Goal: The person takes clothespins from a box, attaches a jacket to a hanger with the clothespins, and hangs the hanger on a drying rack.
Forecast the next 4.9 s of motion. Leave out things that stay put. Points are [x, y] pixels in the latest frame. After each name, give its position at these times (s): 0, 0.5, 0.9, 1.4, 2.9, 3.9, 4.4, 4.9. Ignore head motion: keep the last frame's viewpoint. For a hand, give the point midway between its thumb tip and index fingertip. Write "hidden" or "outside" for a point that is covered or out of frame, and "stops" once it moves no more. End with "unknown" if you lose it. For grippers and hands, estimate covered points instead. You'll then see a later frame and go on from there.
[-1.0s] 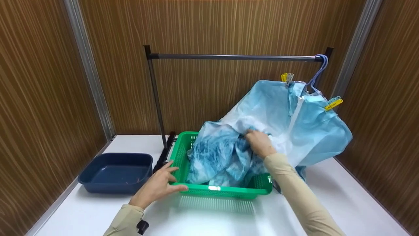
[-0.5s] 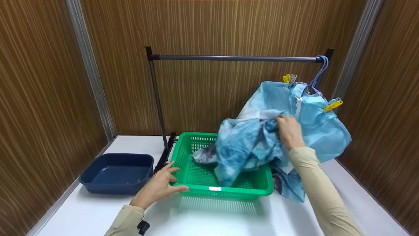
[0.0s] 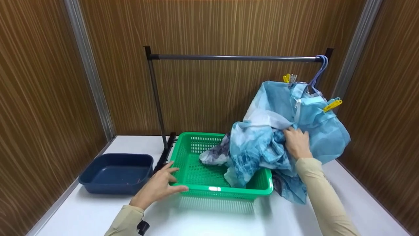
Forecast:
right hand: [290, 133] [279, 131] [258, 133] [246, 152] [273, 133] [278, 140] [261, 139] [245, 137]

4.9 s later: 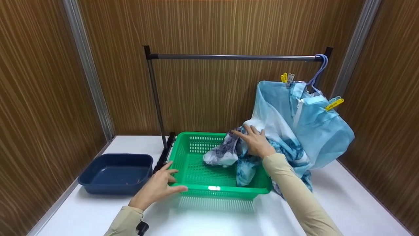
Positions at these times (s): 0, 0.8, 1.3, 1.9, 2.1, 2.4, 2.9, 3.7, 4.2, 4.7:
green plastic basket: [220, 166] [220, 166] [213, 164] [211, 163] [211, 162] [211, 162] [211, 162] [211, 162] [211, 162] hidden
left hand: [187, 184] [186, 184] [181, 183] stops
right hand: [245, 137] [256, 135] [282, 129] [263, 143] [253, 138] [246, 147] [270, 137] [261, 147] [264, 155] unknown

